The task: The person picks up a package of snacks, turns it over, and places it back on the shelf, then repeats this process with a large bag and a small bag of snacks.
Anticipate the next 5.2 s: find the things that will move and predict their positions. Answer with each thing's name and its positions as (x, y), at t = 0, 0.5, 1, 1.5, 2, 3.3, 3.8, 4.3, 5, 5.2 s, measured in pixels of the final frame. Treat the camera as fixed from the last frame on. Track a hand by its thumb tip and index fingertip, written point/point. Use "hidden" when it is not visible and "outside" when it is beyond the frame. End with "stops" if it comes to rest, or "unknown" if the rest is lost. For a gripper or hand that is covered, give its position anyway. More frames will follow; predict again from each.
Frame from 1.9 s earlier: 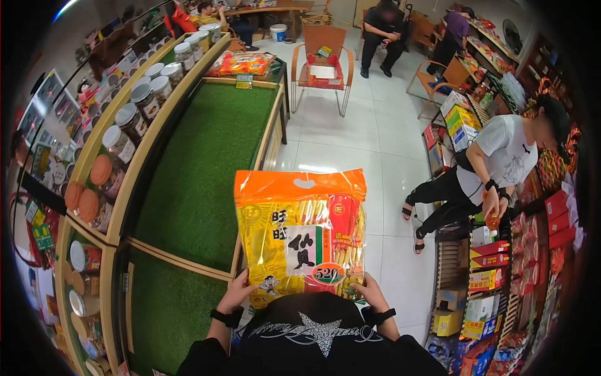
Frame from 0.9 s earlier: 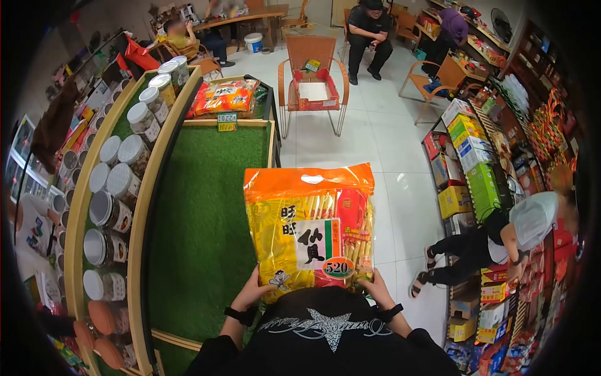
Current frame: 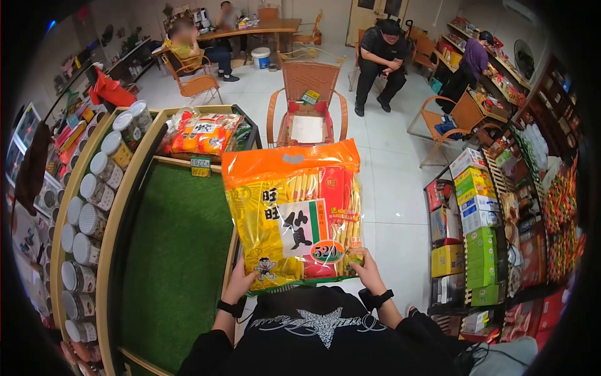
large yellow and orange rice cracker bag: (295, 216) (294, 182) (255, 141) (228, 138) (200, 115) (190, 136) stops
left hand: (258, 273)/(249, 248) (255, 230)/(250, 210) (225, 185)/(221, 170) (222, 173)/(211, 167) (203, 136)/(193, 135) (265, 199)/(259, 208) (367, 227)/(365, 236) (379, 258)/(379, 267) (316, 339)/(315, 348) (308, 358)/(306, 369)
right hand: (350, 264)/(354, 251) (342, 225)/(345, 215) (300, 167)/(300, 158) (271, 132)/(269, 127) (232, 97)/(227, 95) (242, 138)/(240, 141) (277, 205)/(274, 208) (274, 258)/(273, 262) (223, 309)/(223, 311) (228, 316)/(228, 318)

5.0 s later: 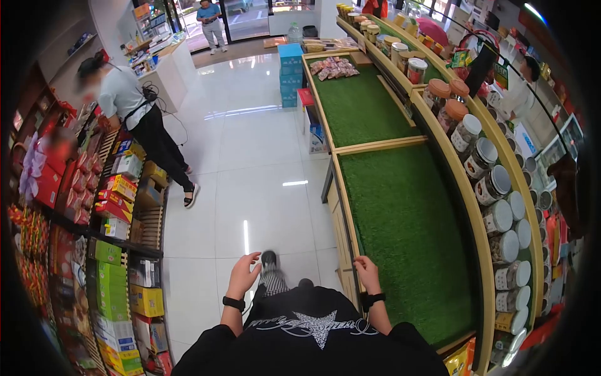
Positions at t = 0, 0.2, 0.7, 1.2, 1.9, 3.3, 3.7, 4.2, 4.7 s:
small pink walnut snack packet: hidden hidden (325, 76) (325, 76) (325, 76) (325, 76) (325, 76) (326, 73) (317, 50)
left hand: (260, 265)/(258, 254) (263, 242)/(262, 228) (231, 159)/(231, 148) (234, 137)/(233, 129) (262, 94)/(260, 90) (289, 50)/(292, 49) (312, 63)/(316, 66) (321, 71)/(325, 74) (313, 49)/(320, 51)
right hand: (356, 262)/(356, 259) (350, 256)/(349, 253) (319, 173)/(319, 171) (313, 143)/(313, 142) (326, 94)/(325, 95) (319, 70)/(321, 72) (320, 74)/(324, 78) (319, 74)/(326, 76) (312, 49)/(318, 52)

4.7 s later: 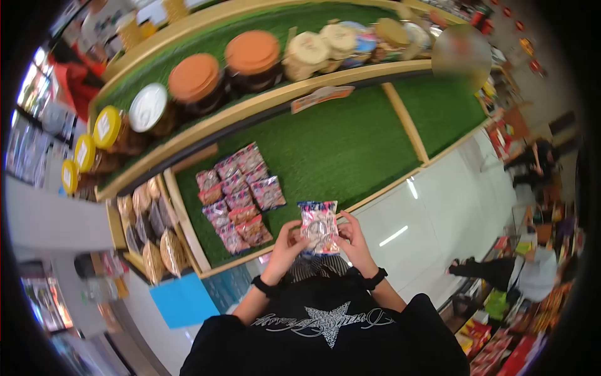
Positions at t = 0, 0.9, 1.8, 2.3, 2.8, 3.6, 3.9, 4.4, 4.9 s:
small pink walnut snack packet: (318, 227) (464, 251) (501, 228) (504, 181) (513, 166) (525, 167) (527, 155) (523, 131) (523, 122)
left hand: (307, 241)/(301, 223) (458, 264)/(457, 256) (497, 232)/(494, 227) (501, 184)/(496, 182) (510, 170)/(507, 166) (523, 167)/(520, 167) (524, 154)/(522, 153) (521, 131)/(519, 131) (520, 125)/(518, 124)
right hand: (334, 238)/(337, 218) (461, 270)/(458, 264) (498, 238)/(493, 235) (504, 194)/(499, 195) (515, 176)/(511, 177) (525, 178)/(522, 180) (527, 164)/(525, 166) (523, 141)/(521, 143) (525, 132)/(523, 131)

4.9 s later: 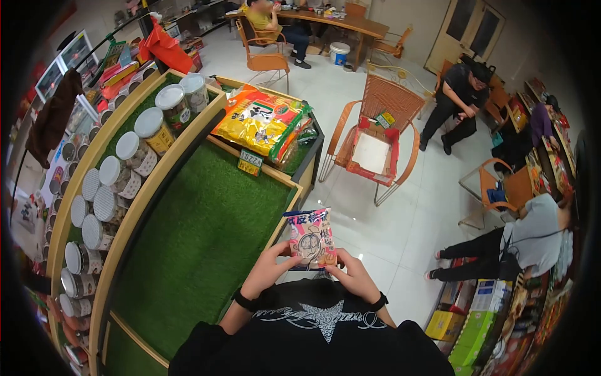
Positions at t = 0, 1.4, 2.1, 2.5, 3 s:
small pink walnut snack packet: (311, 239) (283, 142) (249, 111) (231, 121) (233, 120)
left hand: (300, 261)/(299, 249) (285, 160)/(274, 158) (255, 116)/(251, 120) (233, 131)/(228, 137) (265, 199)/(261, 206)
right hand: (329, 267)/(328, 257) (302, 151)/(307, 155) (263, 112)/(263, 115) (241, 119)/(241, 118) (285, 129)/(284, 130)

